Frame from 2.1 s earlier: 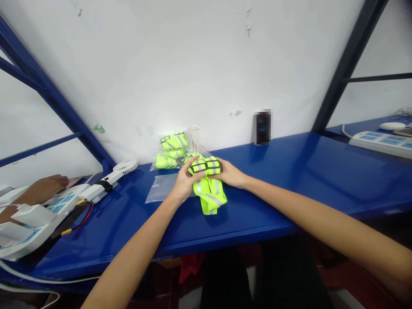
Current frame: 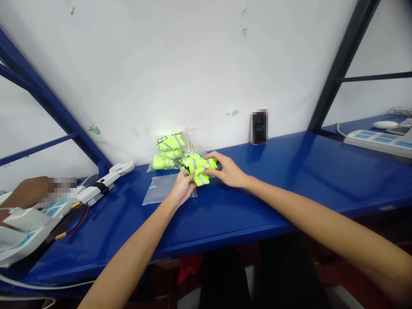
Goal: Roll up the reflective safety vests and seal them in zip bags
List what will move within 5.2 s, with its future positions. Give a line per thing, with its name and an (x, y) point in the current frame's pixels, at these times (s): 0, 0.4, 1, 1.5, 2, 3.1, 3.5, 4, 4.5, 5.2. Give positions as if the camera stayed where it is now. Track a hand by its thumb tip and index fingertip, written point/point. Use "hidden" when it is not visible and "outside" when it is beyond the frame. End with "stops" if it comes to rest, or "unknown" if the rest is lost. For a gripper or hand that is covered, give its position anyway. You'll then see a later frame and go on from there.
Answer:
neon yellow reflective safety vest: (202, 168) (204, 166) (193, 166) (202, 165) (207, 168) (212, 168) (212, 166) (205, 166) (204, 168) (200, 173)
clear plastic zip bag: (164, 189) (164, 189) (164, 189) (164, 189) (171, 188) (176, 187) (187, 183) (181, 178) (181, 179) (176, 183)
left hand: (200, 170)/(200, 165) (209, 176)/(199, 160) (196, 167)/(190, 158) (199, 183)/(196, 169) (201, 191)/(197, 176) (204, 187)/(196, 188) (210, 185)/(200, 187) (207, 182)/(199, 184) (207, 180)/(202, 169) (208, 184)/(199, 161)
right hand: (204, 171)/(202, 161) (208, 164)/(207, 161) (193, 164)/(191, 155) (198, 154)/(198, 154) (204, 158)/(204, 155) (207, 158)/(208, 158) (209, 156)/(210, 156) (206, 156)/(206, 157) (205, 156)/(205, 158) (200, 162)/(199, 162)

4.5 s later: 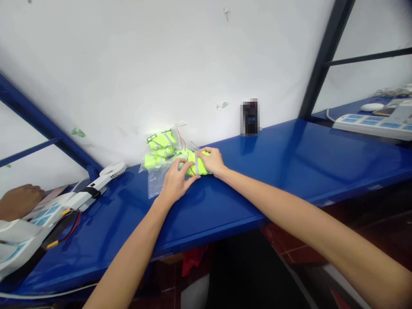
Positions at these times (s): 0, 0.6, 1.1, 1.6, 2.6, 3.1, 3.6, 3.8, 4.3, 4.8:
neon yellow reflective safety vest: (196, 164) (193, 170) (191, 169) (182, 167) (161, 178) (177, 183) (190, 199) stops
clear plastic zip bag: (164, 179) (162, 182) (164, 180) (163, 179) (166, 179) (180, 180) (189, 196) stops
left hand: (199, 176)/(194, 165) (201, 180)/(190, 158) (204, 183)/(191, 153) (193, 176)/(181, 153) (189, 178)/(192, 159) (186, 172)/(185, 150) (190, 177)/(189, 180) (188, 179)/(188, 178) (185, 174)/(182, 171) (184, 172)/(186, 168)
right hand: (197, 152)/(197, 154) (191, 158)/(191, 159) (191, 156)/(190, 159) (188, 162)/(184, 164) (176, 180)/(186, 184) (187, 172)/(187, 176) (192, 171)/(193, 173) (191, 175)/(196, 174) (194, 171)/(192, 169) (188, 169)/(190, 175)

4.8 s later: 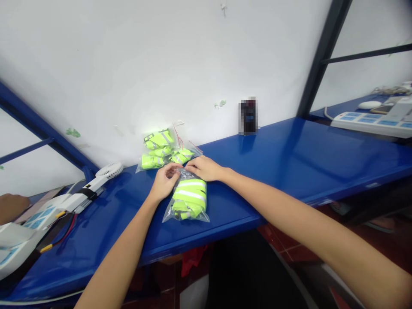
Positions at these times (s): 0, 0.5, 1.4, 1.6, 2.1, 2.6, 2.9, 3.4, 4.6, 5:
left hand: (181, 172)/(183, 168) (181, 169)/(183, 166) (174, 174)/(176, 175) (175, 175)/(173, 174) (172, 170)/(171, 172) (177, 167)/(177, 172) (177, 167)/(178, 172) (181, 169)/(180, 171) (183, 170)/(182, 171) (184, 173)/(182, 175)
right hand: (185, 169)/(187, 175) (184, 166)/(182, 166) (182, 169)/(180, 172) (183, 168)/(182, 170) (185, 169)/(183, 169) (185, 165)/(186, 170) (186, 166)/(186, 170) (185, 167)/(186, 169) (184, 169)/(184, 172) (186, 172)/(187, 175)

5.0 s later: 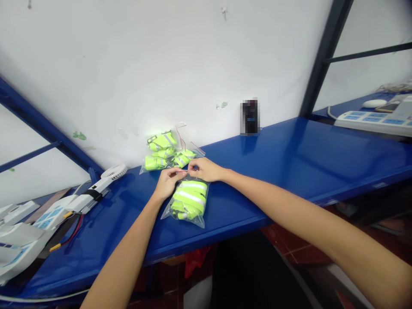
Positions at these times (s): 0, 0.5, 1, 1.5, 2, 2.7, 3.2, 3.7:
neon yellow reflective safety vest: (189, 200) (190, 201) (190, 202) (191, 201) (192, 201) (190, 168) (187, 169) (188, 173)
clear plastic zip bag: (188, 198) (190, 199) (190, 200) (191, 198) (192, 197) (195, 166) (193, 168) (193, 170)
left hand: (188, 174)/(186, 175) (188, 174)/(188, 177) (189, 174)/(189, 177) (188, 172)/(190, 172) (182, 165)/(186, 167) (169, 166)/(173, 172) (178, 168)/(180, 173) (177, 169)/(179, 176)
right hand: (190, 173)/(190, 176) (206, 174)/(209, 177) (212, 176)/(217, 178) (197, 169)/(205, 174) (198, 172)/(200, 175) (211, 151)/(209, 153) (207, 160)/(208, 159) (202, 161)/(204, 164)

